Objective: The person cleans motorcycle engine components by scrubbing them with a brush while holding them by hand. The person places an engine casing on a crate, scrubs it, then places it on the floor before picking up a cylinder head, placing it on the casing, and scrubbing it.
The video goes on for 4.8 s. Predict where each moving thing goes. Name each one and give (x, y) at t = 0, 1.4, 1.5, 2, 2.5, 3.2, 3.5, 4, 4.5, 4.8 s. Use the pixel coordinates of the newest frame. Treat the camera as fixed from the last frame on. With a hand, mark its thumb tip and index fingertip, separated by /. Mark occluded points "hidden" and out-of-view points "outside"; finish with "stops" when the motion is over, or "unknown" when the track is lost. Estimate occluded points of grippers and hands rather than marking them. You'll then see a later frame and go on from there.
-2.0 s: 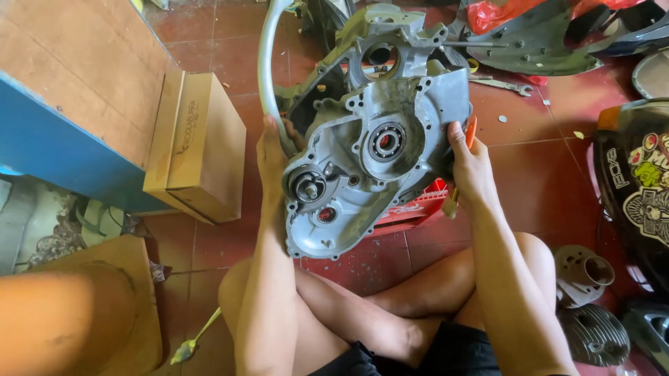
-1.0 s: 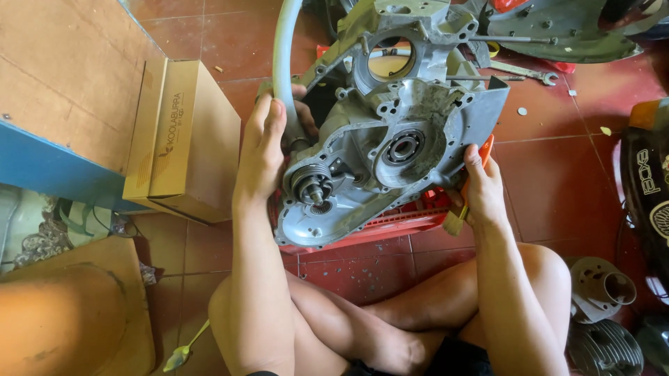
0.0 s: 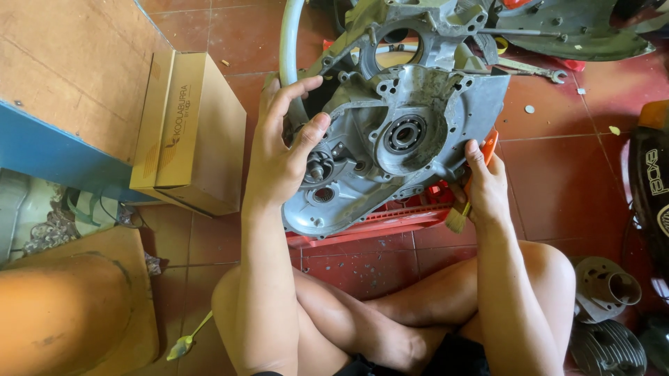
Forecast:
grey metal engine casing: (387, 115) (374, 130) (376, 129) (379, 130) (373, 132) (372, 139) (372, 137) (372, 138) stops
orange-handled paintbrush: (475, 180) (374, 173) (370, 166) (367, 171) (381, 217) (354, 242) (340, 262) (323, 238) (321, 240) (319, 245)
left hand: (328, 115)/(324, 79) (315, 123)/(330, 107) (318, 123)/(331, 107) (315, 129)/(330, 108) (313, 129)/(329, 110) (293, 129)/(314, 115) (278, 123)/(298, 109) stops
right hand: (475, 144)/(464, 151) (383, 192)/(383, 172) (376, 181)/(378, 162) (376, 194)/(371, 171) (401, 241)/(394, 226) (351, 267)/(349, 251) (337, 280)/(330, 275) (316, 251)/(314, 246) (320, 257)/(310, 254) (318, 258)/(311, 253)

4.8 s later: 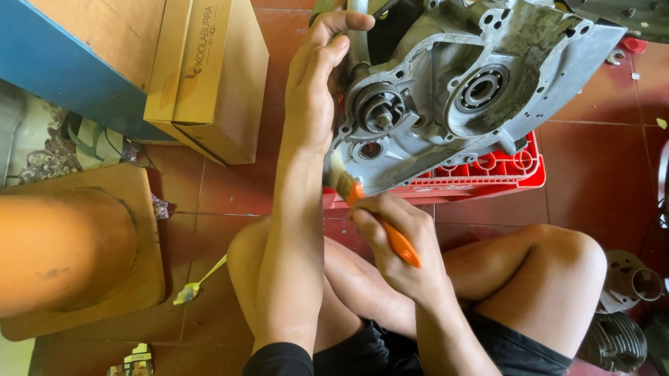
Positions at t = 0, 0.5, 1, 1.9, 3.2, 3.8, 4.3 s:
orange-handled paintbrush: (365, 205) (414, 199) (395, 212) (413, 203) (443, 212) (449, 226) (447, 217)
left hand: (340, 47)/(370, 31) (337, 44)/(368, 24) (341, 48)/(371, 30) (342, 51)/(371, 34) (371, 160)/(350, 60) (357, 138)/(329, 86) (365, 157)/(338, 114)
right hand: (363, 220)/(354, 213) (415, 204)/(400, 201) (392, 216)/(381, 221) (416, 208)/(402, 210) (441, 215)/(428, 212) (448, 221)/(430, 228) (447, 214)/(431, 219)

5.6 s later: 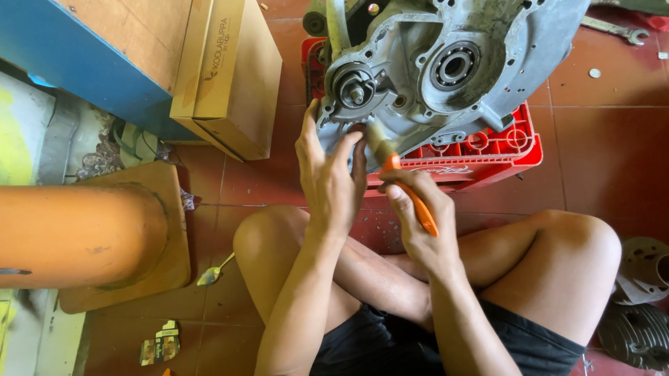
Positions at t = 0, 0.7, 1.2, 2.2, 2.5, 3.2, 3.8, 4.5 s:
orange-handled paintbrush: (398, 174) (401, 159) (384, 169) (357, 164) (360, 168) (369, 163) (375, 145) (409, 158)
left hand: (364, 138)/(362, 136) (332, 119)/(328, 104) (336, 121)/(331, 101) (325, 140)/(333, 102) (321, 138)/(333, 103) (319, 136)/(333, 102) (317, 132)/(330, 100) (341, 120)/(334, 99)
right hand: (389, 187)/(380, 174) (405, 168)/(390, 158) (385, 177)/(370, 170) (353, 181)/(343, 171) (360, 184)/(347, 179) (356, 180)/(354, 160) (372, 149)/(363, 143) (408, 162)/(394, 158)

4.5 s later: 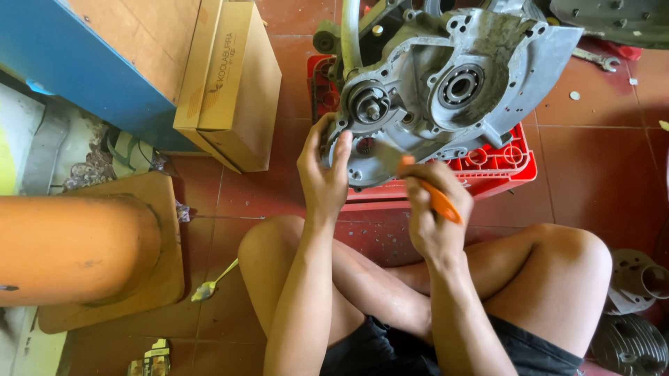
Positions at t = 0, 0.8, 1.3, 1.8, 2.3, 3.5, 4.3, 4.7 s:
orange-handled paintbrush: (414, 175) (416, 168) (442, 102) (435, 103) (451, 118) (452, 104) (473, 111) (455, 121)
left hand: (348, 137)/(341, 116) (350, 133)/(339, 115) (348, 135)/(339, 118) (348, 136)/(340, 118) (349, 134)/(339, 116) (378, 131)/(350, 95) (388, 113)/(367, 77) (391, 115)/(363, 69)
right hand: (413, 179)/(399, 175) (414, 170)/(403, 159) (436, 105)/(449, 91) (431, 106)/(442, 94) (454, 123)/(454, 110) (438, 114)/(441, 98) (476, 114)/(477, 104) (448, 131)/(453, 119)

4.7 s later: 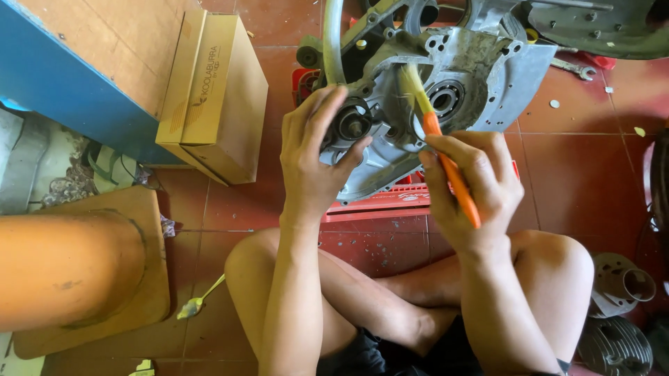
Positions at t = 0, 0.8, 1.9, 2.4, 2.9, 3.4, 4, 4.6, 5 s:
orange-handled paintbrush: (436, 138) (441, 115) (379, 213) (394, 207) (388, 188) (378, 207) (503, 129) (509, 90) (462, 120)
left hand: (374, 131)/(345, 88) (359, 144)/(330, 99) (350, 142)/(328, 108) (352, 152)/(327, 114) (341, 147)/(329, 126) (335, 142)/(326, 130) (334, 142)/(330, 133) (333, 141)/(329, 132) (335, 143)/(324, 129)
right hand: (429, 147)/(434, 136) (442, 109)/(455, 122) (375, 213)/(370, 207) (388, 199)/(383, 199) (377, 192)/(378, 178) (370, 206)/(359, 198) (489, 132)/(491, 115) (497, 93)/(494, 81) (436, 137)/(441, 111)

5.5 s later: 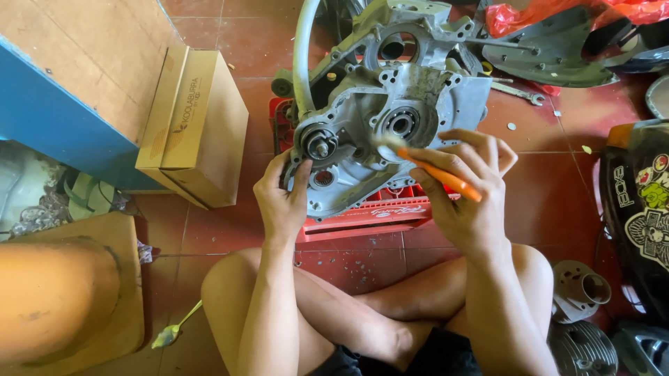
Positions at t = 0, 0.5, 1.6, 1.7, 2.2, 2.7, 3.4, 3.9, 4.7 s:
orange-handled paintbrush: (420, 164) (421, 159) (441, 152) (440, 161) (441, 161) (423, 164) (426, 122) (432, 112) (423, 177)
right hand: (408, 173)/(410, 153) (413, 157)/(417, 151) (433, 151)/(436, 148) (431, 157)/(435, 155) (435, 158)/(437, 153) (411, 170)/(417, 165) (415, 131)/(410, 116) (414, 124)/(421, 107) (406, 180)/(412, 169)

